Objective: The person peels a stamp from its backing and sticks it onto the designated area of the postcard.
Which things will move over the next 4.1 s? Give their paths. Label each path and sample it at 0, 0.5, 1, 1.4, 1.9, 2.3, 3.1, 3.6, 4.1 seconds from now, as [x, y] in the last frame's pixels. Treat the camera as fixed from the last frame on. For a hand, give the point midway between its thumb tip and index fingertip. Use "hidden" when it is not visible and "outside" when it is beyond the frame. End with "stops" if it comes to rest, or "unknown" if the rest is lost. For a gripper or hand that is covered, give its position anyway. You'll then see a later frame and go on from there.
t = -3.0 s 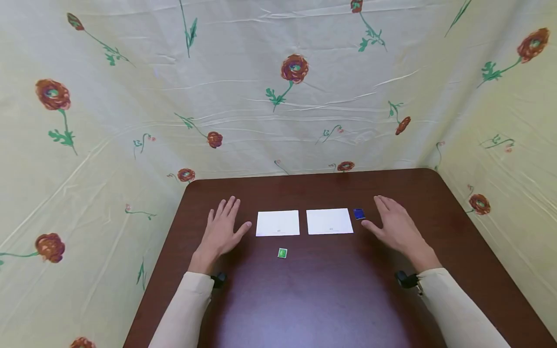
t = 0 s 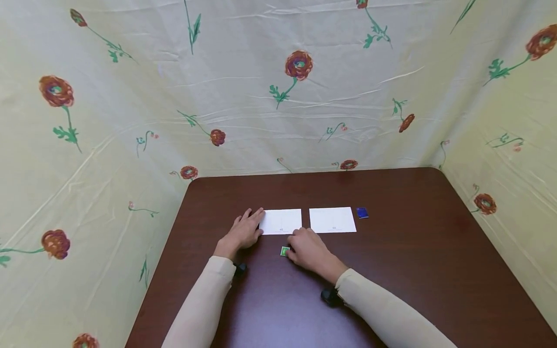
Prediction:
green stamp: [285, 251] [285, 251] [286, 249] [287, 240] [284, 237] [283, 236] [284, 231] stops
right hand: [282, 250] [281, 251] [283, 246] [284, 237] [280, 235] [278, 233] [280, 228] stops

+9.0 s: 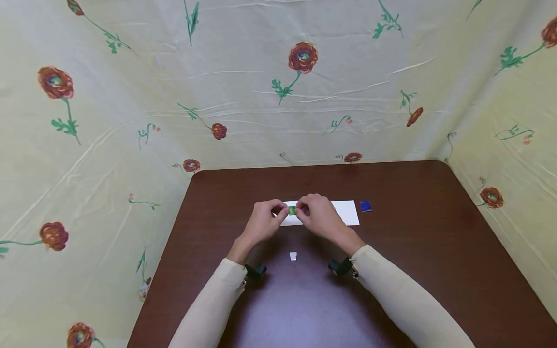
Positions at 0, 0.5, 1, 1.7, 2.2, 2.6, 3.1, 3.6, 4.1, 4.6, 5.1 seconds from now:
green stamp: [292, 211] [292, 197] [295, 200] [298, 206] stops
left hand: [280, 210] [281, 197] [284, 201] [286, 206] [285, 206] [287, 204] [287, 207] [287, 207] [287, 209] [283, 202] [285, 190]
right hand: [289, 210] [289, 197] [291, 200] [294, 206] [294, 206] [292, 205] [291, 206] [292, 207] [292, 208] [295, 202] [305, 189]

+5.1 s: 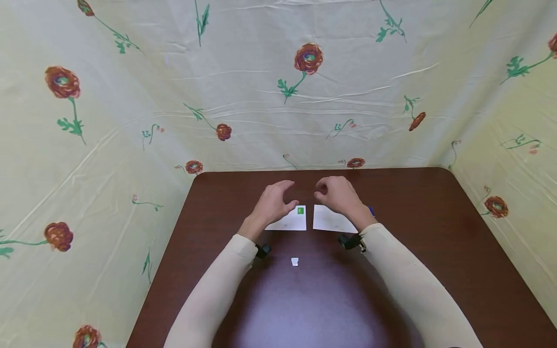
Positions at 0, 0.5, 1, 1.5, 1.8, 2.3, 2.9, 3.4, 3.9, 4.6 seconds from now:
left hand: [287, 192] [300, 193] [310, 203] [315, 210] [313, 214] stops
right hand: [308, 191] [326, 184] [346, 189] [358, 195] [363, 199] [365, 204] [362, 205] [363, 207] [366, 207] unknown

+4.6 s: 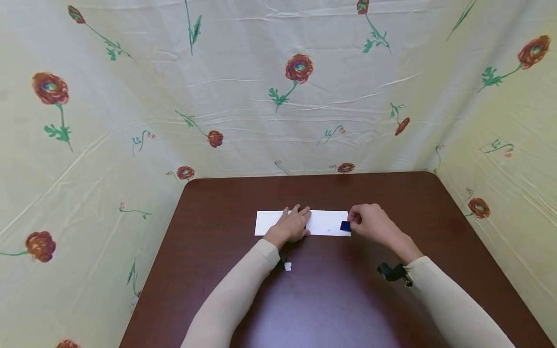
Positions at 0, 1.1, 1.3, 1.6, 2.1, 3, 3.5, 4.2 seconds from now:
blue stamp: hidden [333, 247] [333, 245] [332, 242] [330, 240] stops
left hand: [302, 221] [302, 220] [301, 218] [305, 218] [316, 230] [315, 235] [313, 233] [316, 240]

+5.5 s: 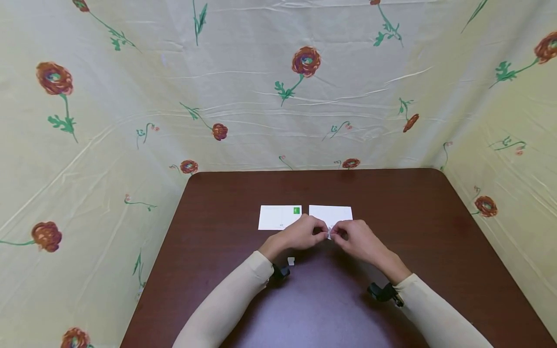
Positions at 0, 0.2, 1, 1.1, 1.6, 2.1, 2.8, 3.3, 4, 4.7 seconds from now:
larger white stamp backing: hidden hidden [334, 234] [334, 234] [335, 235] [336, 235] [341, 231] [338, 240] [335, 256] [336, 260]
right hand: [322, 236] [323, 236] [326, 234] [327, 234] [328, 234] [331, 232] [336, 230] [334, 238] [331, 253] [332, 254]

